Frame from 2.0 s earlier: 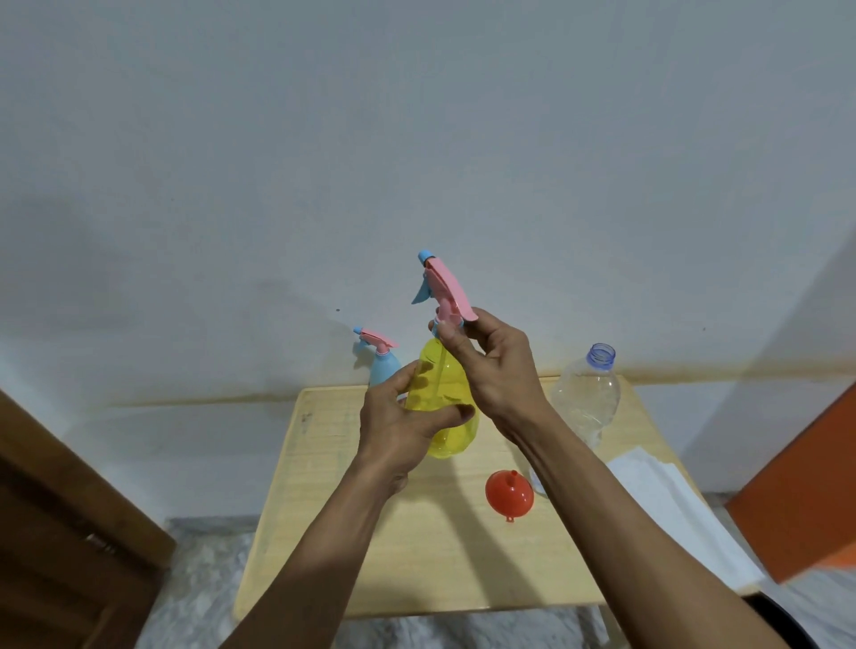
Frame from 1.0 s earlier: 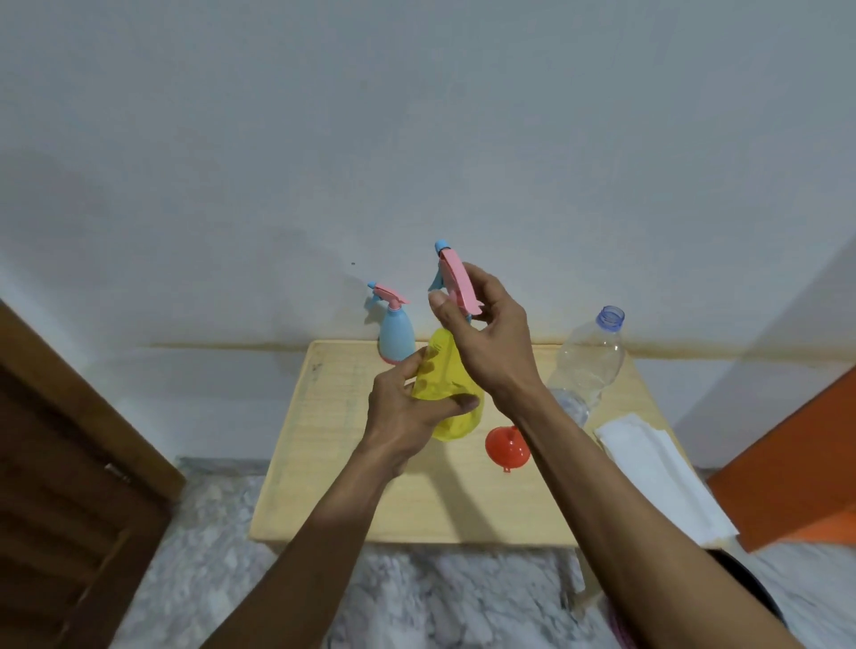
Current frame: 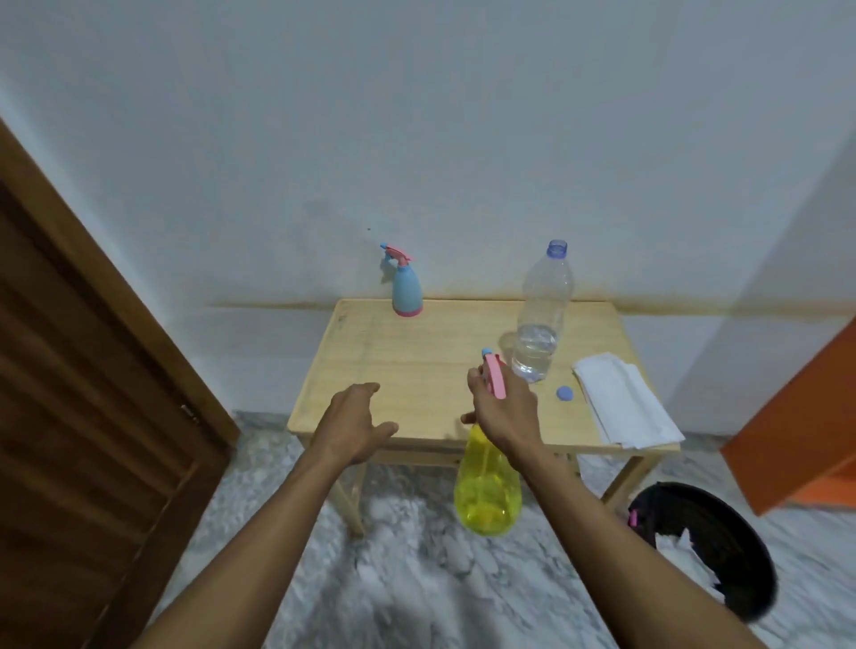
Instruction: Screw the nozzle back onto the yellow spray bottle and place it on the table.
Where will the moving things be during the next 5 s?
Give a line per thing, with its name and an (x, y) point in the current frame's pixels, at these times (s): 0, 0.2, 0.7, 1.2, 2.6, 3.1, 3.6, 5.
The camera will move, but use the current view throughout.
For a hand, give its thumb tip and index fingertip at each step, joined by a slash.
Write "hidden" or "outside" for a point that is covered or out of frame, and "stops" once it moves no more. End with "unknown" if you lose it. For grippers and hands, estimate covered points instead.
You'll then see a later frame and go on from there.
yellow spray bottle with pink nozzle: (488, 475) (477, 514) (457, 534) (449, 533) (505, 406) (484, 372) (452, 302) (446, 279)
left hand: (396, 422)/(372, 381) (382, 433)/(362, 395) (354, 447)/(340, 419) (336, 449)/(323, 424) (507, 434)/(480, 365) (497, 398)/(473, 358) (472, 320)/(452, 295) (459, 291)/(446, 277)
right hand: (473, 369)/(477, 392) (457, 402)/(458, 429) (439, 411)/(439, 443) (419, 412)/(428, 441) (491, 307)/(484, 323) (465, 312)/(474, 299) (452, 270)/(459, 260) (446, 259)/(455, 251)

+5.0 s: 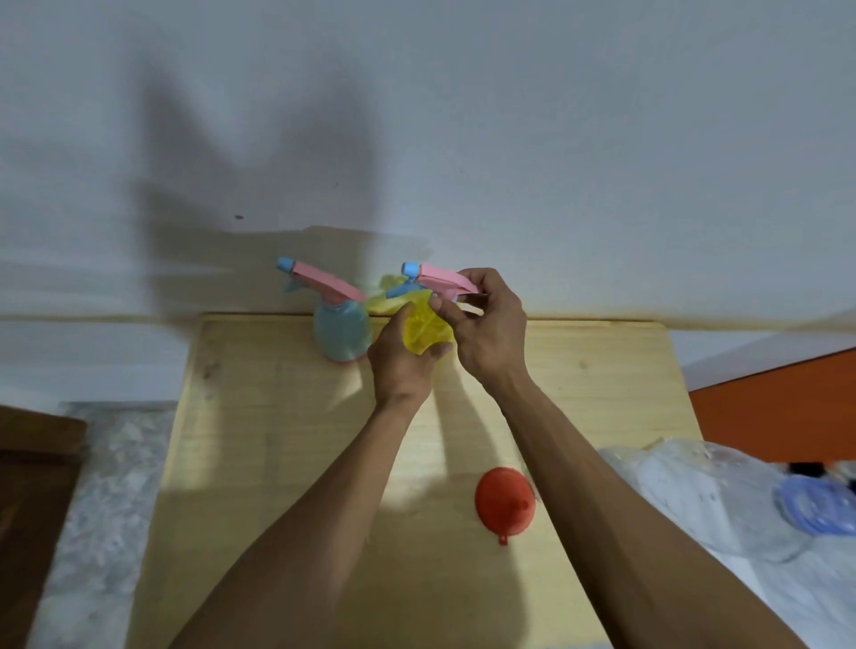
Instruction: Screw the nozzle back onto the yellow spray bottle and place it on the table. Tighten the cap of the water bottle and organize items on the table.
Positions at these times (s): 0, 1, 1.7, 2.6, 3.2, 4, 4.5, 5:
clear plastic water bottle: (716, 498) (716, 498) (718, 529) (722, 553) (707, 547) stops
blue bottle cap: hidden hidden (627, 544) outside (841, 513) (822, 502) (808, 487) (803, 486)
left hand: (449, 343)/(423, 304) (550, 535)/(523, 478) (777, 537)/(690, 452) (795, 551)/(717, 466) (784, 544)/(700, 456) (778, 540)/(694, 455) (780, 536)/(716, 463) (790, 546)/(690, 453)
right hand: (434, 300)/(455, 285) (639, 576)/(638, 568) (620, 543)/(618, 549) outside/(826, 469) (837, 531)/(797, 455) (834, 514)/(779, 462) (816, 513)/(792, 439) (812, 517)/(765, 456)

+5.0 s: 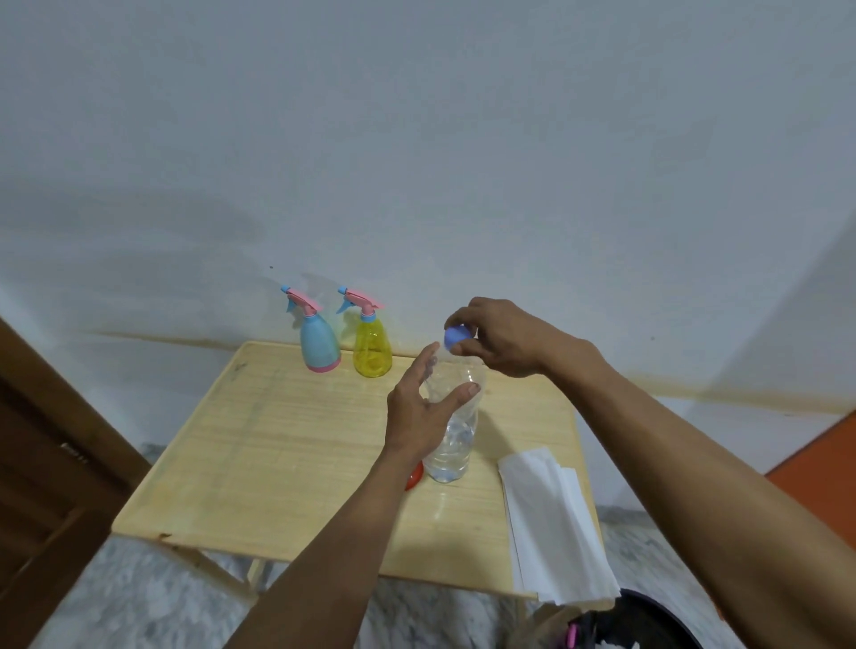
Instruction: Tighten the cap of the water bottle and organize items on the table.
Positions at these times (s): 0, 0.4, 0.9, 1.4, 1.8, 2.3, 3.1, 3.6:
clear plastic water bottle: (452, 411) (452, 411) (453, 404) (451, 397) (453, 402) (467, 388) (496, 315) (495, 313)
blue bottle cap: (457, 336) (458, 335) (459, 337) (462, 340) (467, 344) (487, 319) (512, 263) (510, 263)
red funnel: (415, 475) (415, 475) (415, 475) (402, 465) (404, 471) (386, 440) (434, 372) (437, 375)
left hand: (474, 386)/(433, 344) (474, 387)/(435, 344) (403, 427)/(379, 383) (405, 462)/(393, 441) (402, 461)/(397, 452) (380, 426)/(378, 420) (434, 357)/(428, 353) (439, 360)/(434, 356)
right hand: (451, 342)/(448, 328) (445, 343)/(454, 332) (451, 352)/(463, 334) (425, 378)/(481, 352) (425, 395)/(473, 368) (439, 369)/(485, 358) (476, 297)/(514, 290) (476, 294)/(514, 289)

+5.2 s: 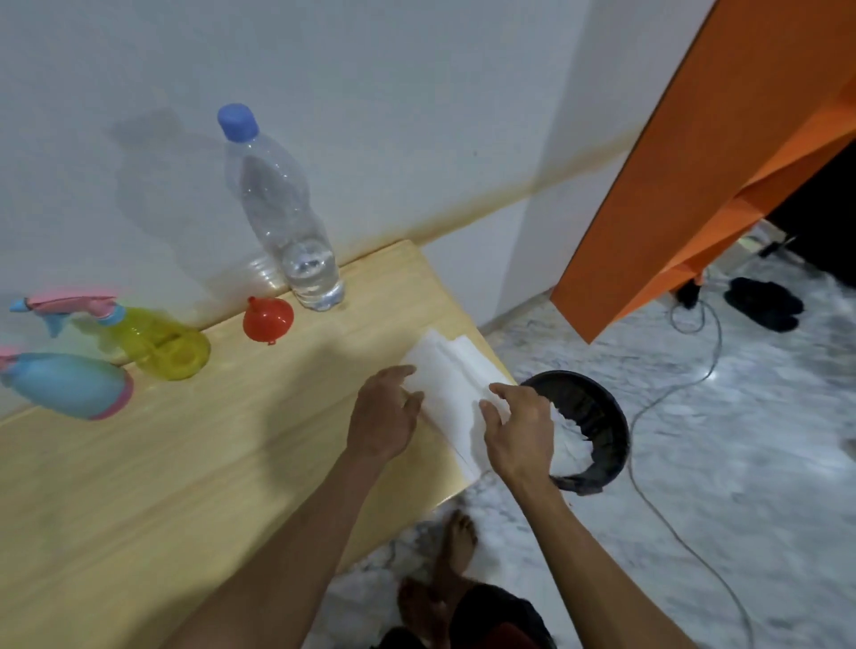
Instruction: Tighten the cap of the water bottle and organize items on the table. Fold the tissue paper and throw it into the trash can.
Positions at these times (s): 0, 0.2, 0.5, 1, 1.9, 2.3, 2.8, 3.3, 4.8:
white tissue sheet: (457, 395) (468, 399) (475, 404) (479, 408) (372, 387) (313, 396) (321, 397) (315, 395) (121, 485)
left hand: (418, 395)/(411, 370) (445, 376)/(443, 353) (464, 373)/(469, 364) (472, 367)/(475, 360) (341, 354)/(337, 332) (279, 376)/(278, 344) (307, 381)/(311, 366) (298, 394)/(297, 358) (89, 505)/(82, 463)
right hand: (485, 404)/(491, 392) (486, 405)/(495, 394) (492, 396)/(493, 399) (505, 376)/(499, 379) (414, 366)/(409, 361) (355, 377)/(346, 374) (345, 390)/(344, 373) (322, 403)/(339, 368) (126, 500)/(137, 452)

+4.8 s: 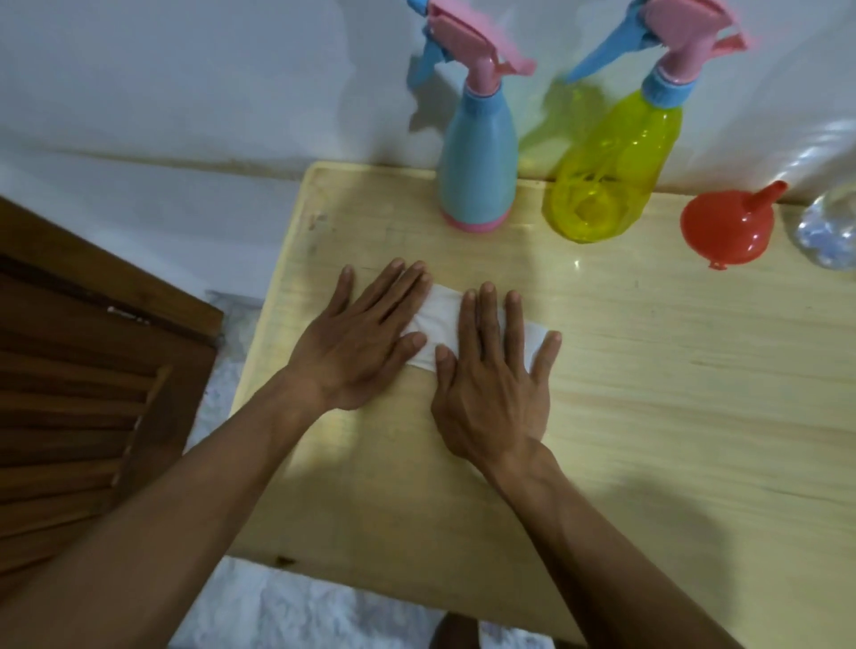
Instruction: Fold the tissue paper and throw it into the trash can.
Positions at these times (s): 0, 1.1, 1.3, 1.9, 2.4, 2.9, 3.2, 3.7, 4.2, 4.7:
white tissue sheet: (448, 328) (475, 403) (518, 407) (688, 433) (701, 492) (514, 455) (410, 436) (391, 494) (541, 542) (709, 587)
left hand: (417, 330)/(420, 272) (479, 442)/(431, 390) (529, 453)/(478, 399) (709, 485)/(659, 420) (685, 526)/(686, 444) (485, 486)/(502, 408) (375, 474)/(385, 397) (384, 552)/(352, 481) (552, 612)/(502, 530) outside/(676, 565)
right hand: (446, 350)/(475, 298) (516, 420)/(483, 358) (566, 428)/(530, 366) (745, 465)/(710, 395) (728, 547)/(752, 481) (510, 500)/(550, 448) (409, 482)/(440, 422) (423, 547)/(410, 473) (592, 601)/(567, 521) outside/(751, 568)

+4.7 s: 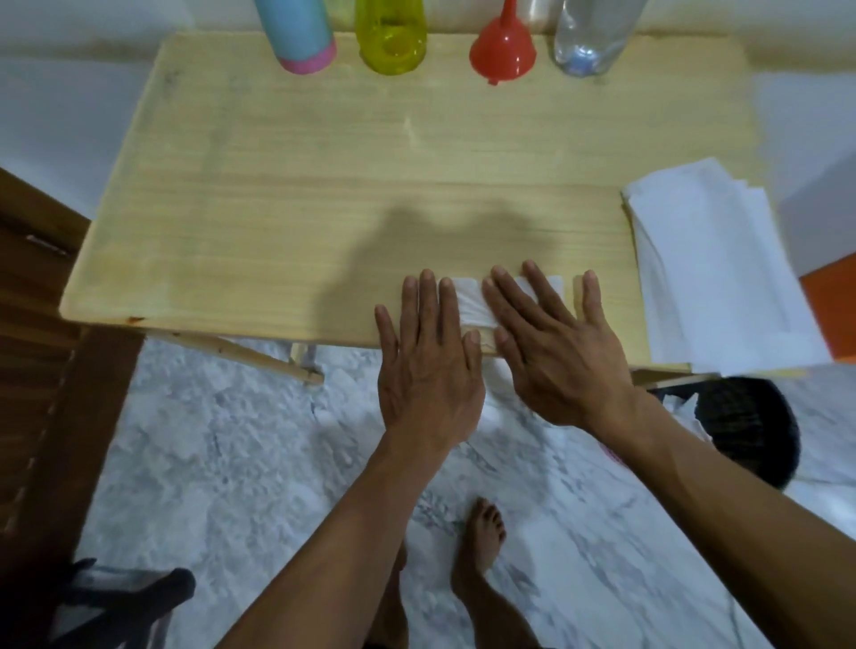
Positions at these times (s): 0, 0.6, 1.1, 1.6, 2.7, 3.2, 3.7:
white tissue sheet: (472, 302) (514, 318) (525, 339) (704, 308) outside outside outside
left hand: (469, 330)/(439, 280) (505, 343)/(484, 296) (506, 342)/(497, 320) (694, 299)/(665, 296) outside outside outside
right hand: (502, 329)/(494, 277) (542, 349)/(545, 306) (560, 350)/(559, 335) (778, 324)/(784, 302) outside outside outside

